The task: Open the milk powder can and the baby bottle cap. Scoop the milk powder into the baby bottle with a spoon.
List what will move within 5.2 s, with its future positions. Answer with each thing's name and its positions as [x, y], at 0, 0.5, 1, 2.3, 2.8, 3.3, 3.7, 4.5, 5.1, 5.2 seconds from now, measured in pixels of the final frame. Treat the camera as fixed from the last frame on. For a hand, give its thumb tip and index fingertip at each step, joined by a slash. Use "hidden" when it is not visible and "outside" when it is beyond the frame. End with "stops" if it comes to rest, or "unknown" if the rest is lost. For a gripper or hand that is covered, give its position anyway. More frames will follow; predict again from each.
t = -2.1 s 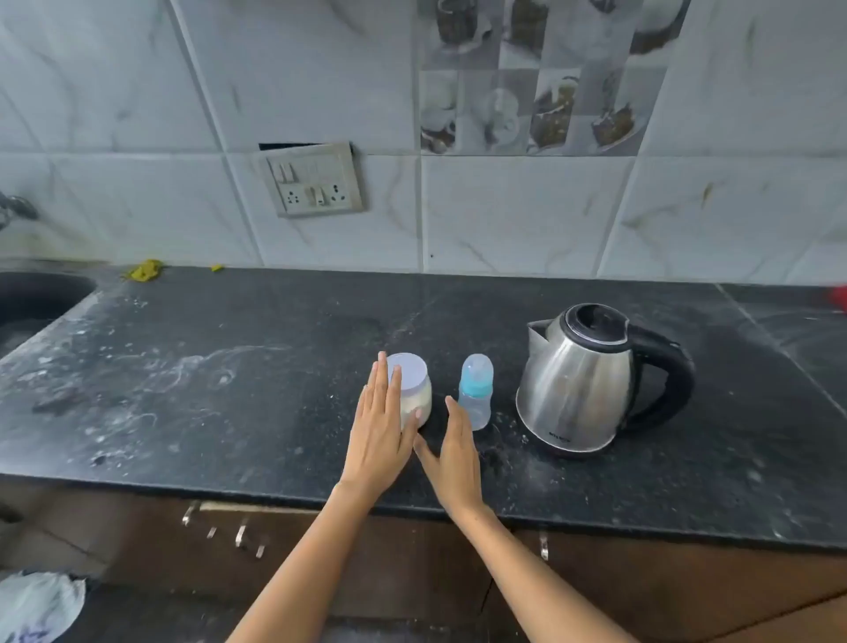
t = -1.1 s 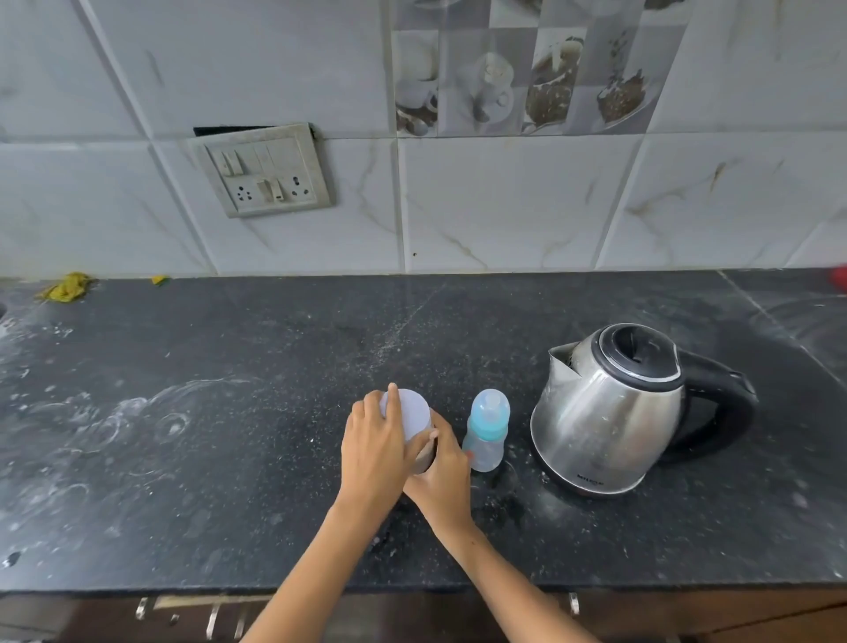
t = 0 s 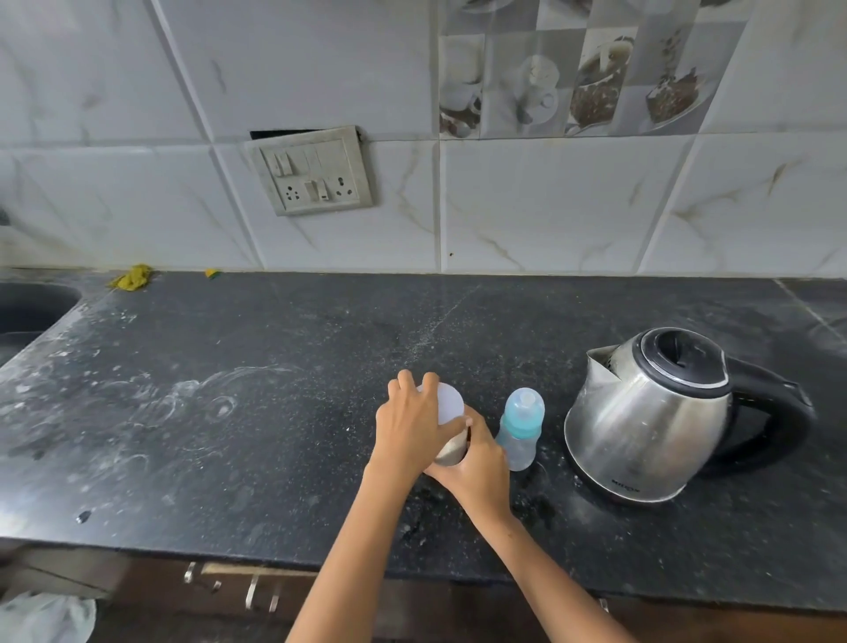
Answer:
clear jar of milk powder: [453, 444] [437, 425] [434, 426] stops
lavender jar lid: [443, 404] [405, 441] [392, 501] [414, 491] stops
clear baby bottle: [517, 448] [517, 448] [517, 448] [520, 459] [515, 466] [524, 442] [525, 431] [519, 440] [505, 442] [505, 442]
blue bottle cap with clear dome: [523, 412] [523, 412] [523, 412] [532, 404] [527, 406] [517, 381] [506, 449] [506, 522] stops
left hand: [466, 410]/[431, 380] [438, 455]/[399, 413] [409, 521]/[387, 484] [537, 425]/[545, 382] [530, 432]/[528, 388] [540, 396]/[514, 354] [523, 472]/[510, 431] [496, 507]/[480, 453] [458, 445]/[416, 400] [457, 447]/[420, 405]
right hand: [412, 454]/[456, 408] [411, 460]/[463, 402] [469, 485]/[483, 457] [510, 461]/[510, 425] [504, 471]/[509, 430] [490, 443]/[528, 425] [499, 460]/[527, 425] [523, 442]/[525, 430] [441, 417]/[416, 408] [440, 420]/[415, 414]

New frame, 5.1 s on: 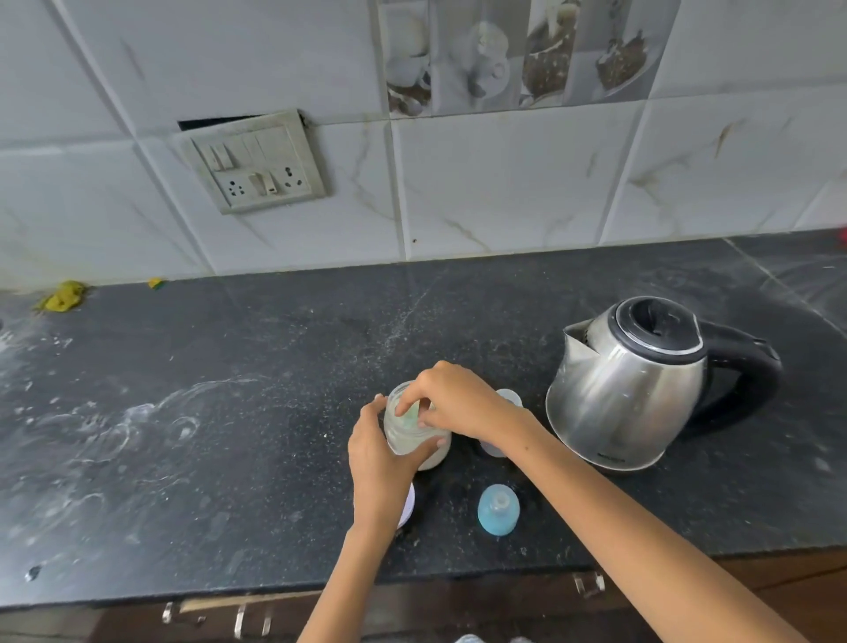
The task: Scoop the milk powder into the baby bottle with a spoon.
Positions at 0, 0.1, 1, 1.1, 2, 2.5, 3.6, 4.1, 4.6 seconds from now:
clear jar of milk powder: [413, 428] [413, 429] [427, 428] stops
clear baby bottle: [502, 424] [502, 424] [502, 424] [502, 424] [502, 424] [502, 424] [543, 418] [554, 419] [563, 425]
small mint green scoop: [412, 416] [410, 420] [443, 433] [443, 434] [448, 410] [444, 394] [566, 406] [568, 416] [562, 415]
left hand: [443, 439]/[395, 398] [442, 441]/[399, 402] [462, 452]/[411, 402] [462, 452]/[412, 400] [459, 452]/[411, 402] [440, 441]/[399, 394] [534, 437]/[506, 398] [524, 434]/[513, 388] [539, 446]/[528, 401]
right hand: [422, 412]/[396, 406] [422, 416]/[395, 413] [467, 416]/[457, 427] [463, 424]/[453, 430] [476, 406]/[474, 401] [478, 395]/[476, 391] [590, 417]/[588, 414] [582, 424]/[584, 418] [568, 411]/[566, 417]

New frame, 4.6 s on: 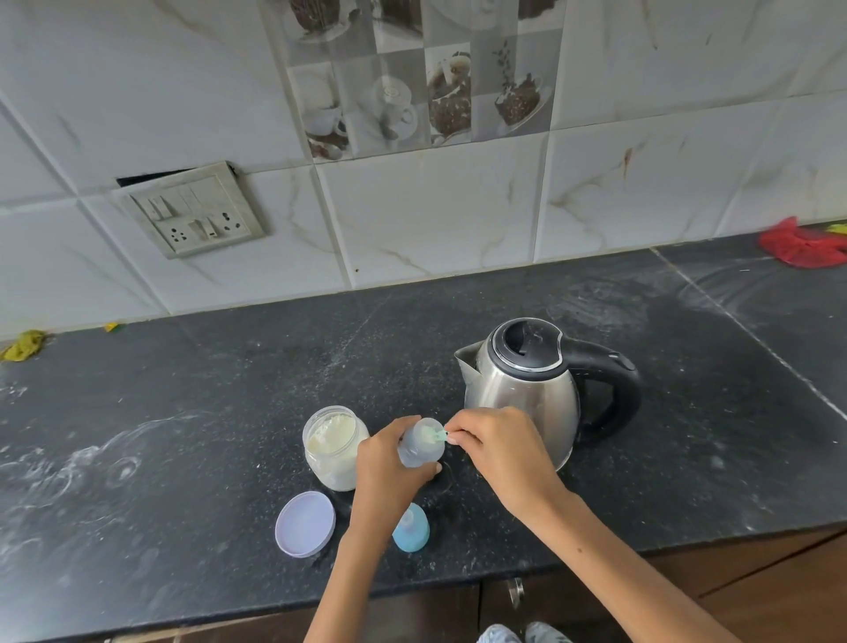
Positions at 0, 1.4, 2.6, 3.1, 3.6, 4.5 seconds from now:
clear baby bottle: [421, 445] [416, 444] [407, 443] [411, 444] [418, 443] [403, 473]
small mint green scoop: [435, 435] [433, 430] [423, 430] [426, 424] [442, 413] [351, 420]
left hand: [435, 464]/[426, 422] [433, 461]/[426, 419] [425, 460]/[411, 415] [429, 461]/[413, 418] [440, 456]/[416, 420] [355, 505]/[340, 486]
right hand: [449, 430]/[449, 435] [456, 428]/[444, 433] [449, 430]/[441, 436] [454, 431]/[443, 432] [467, 423]/[467, 416] [368, 420]/[368, 410]

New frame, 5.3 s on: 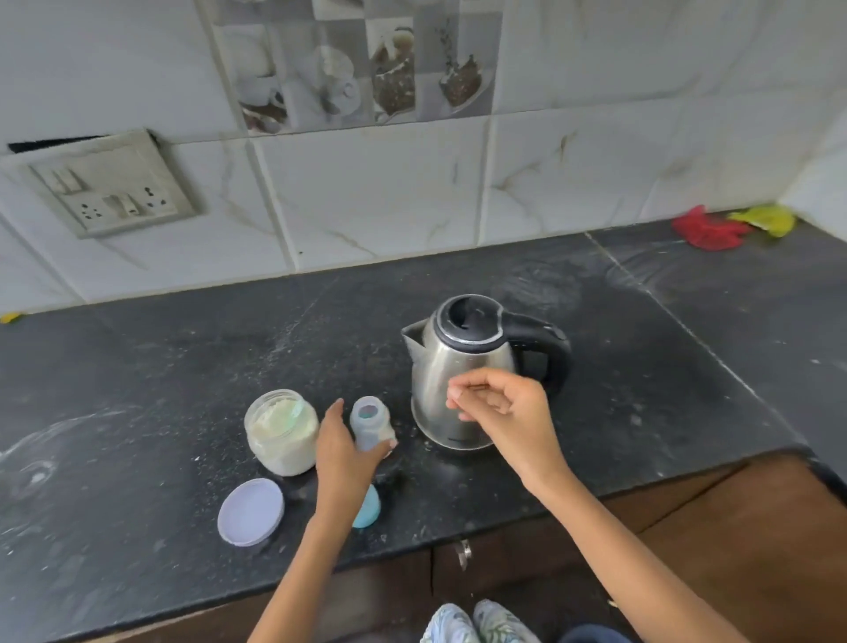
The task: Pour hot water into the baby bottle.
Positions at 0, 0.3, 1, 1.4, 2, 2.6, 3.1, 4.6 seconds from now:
clear baby bottle: [372, 426] [376, 424] [387, 410] [382, 401] [376, 407] [372, 410] stops
steel electric kettle: [466, 367] [466, 367] [483, 378] [490, 378] [491, 386] [486, 386] stops
left hand: [392, 443]/[347, 405] [393, 433]/[363, 410] [401, 426]/[379, 391] [395, 421]/[379, 384] [391, 431]/[372, 391] [387, 434]/[369, 394] [386, 431]/[367, 392] [381, 434]/[362, 396]
right hand: [462, 389]/[459, 384] [539, 351]/[548, 322] [507, 353]/[507, 305] [486, 352]/[481, 303] [472, 358]/[463, 310] [459, 355]/[452, 313] [455, 352]/[449, 311] [441, 354]/[438, 314]

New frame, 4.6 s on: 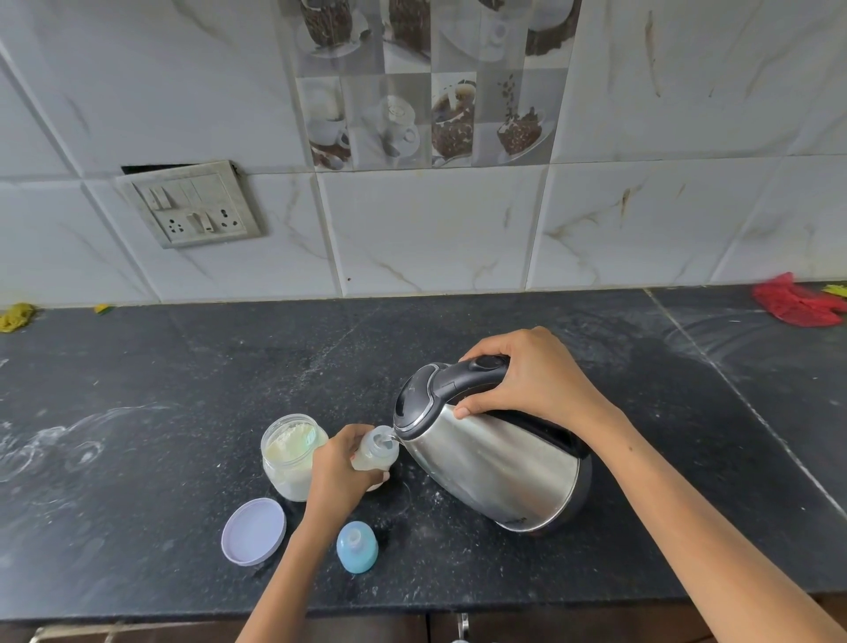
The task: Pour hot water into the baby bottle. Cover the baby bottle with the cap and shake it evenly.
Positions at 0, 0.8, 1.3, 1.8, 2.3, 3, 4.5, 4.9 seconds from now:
clear baby bottle: [376, 453] [380, 458] [397, 448] [389, 447] [371, 458] [279, 539] [335, 497] [323, 487]
blue bottle cap with clear dome: [357, 546] [357, 546] [357, 546] [357, 546] [357, 546] [357, 546] [419, 479] [349, 395]
steel electric kettle: [490, 449] [495, 452] [510, 450] [498, 431] [491, 436] [410, 467] stops
left hand: [387, 477]/[374, 434] [394, 479]/[380, 436] [411, 469]/[391, 426] [401, 465]/[379, 426] [387, 474]/[363, 434] [299, 558]/[272, 512] [342, 518]/[336, 467] [324, 502]/[331, 447]
right hand: [449, 411]/[455, 366] [461, 414]/[465, 370] [499, 419]/[502, 363] [521, 411]/[540, 372] [521, 420]/[542, 396] [337, 554]/[362, 508] [393, 496]/[420, 450] [336, 418]/[353, 359]

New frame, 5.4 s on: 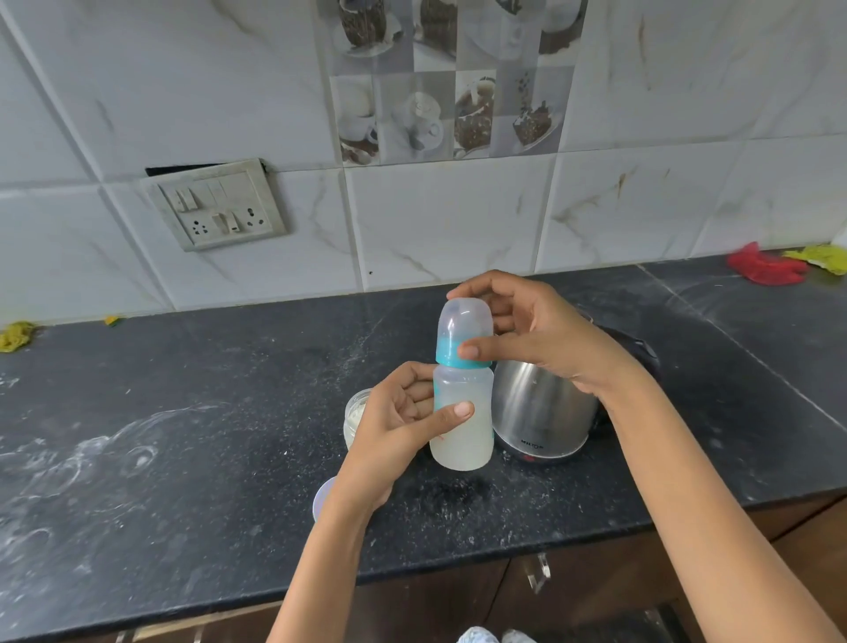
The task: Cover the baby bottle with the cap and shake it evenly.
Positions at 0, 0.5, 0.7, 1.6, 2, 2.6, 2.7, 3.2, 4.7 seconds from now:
clear baby bottle: [462, 418] [467, 407] [462, 402] [466, 411] [462, 417] [463, 420] [464, 419] [460, 399] [486, 383]
blue bottle cap with clear dome: [464, 333] [486, 331] [496, 313] [475, 344] [470, 346] [472, 349] [471, 346] [445, 327] [464, 313]
left hand: [466, 410]/[454, 381] [484, 411]/[459, 376] [481, 413]/[453, 378] [487, 407]/[457, 379] [479, 408]/[453, 378] [479, 411]/[458, 381] [479, 411]/[460, 380] [465, 385]/[452, 367] [490, 342]/[472, 310]
right hand: [454, 355]/[453, 306] [471, 360]/[460, 301] [479, 345]/[474, 285] [453, 377]/[469, 322] [460, 381]/[459, 326] [468, 390]/[466, 335] [466, 385]/[464, 336] [459, 411]/[461, 347] [446, 375]/[462, 343]

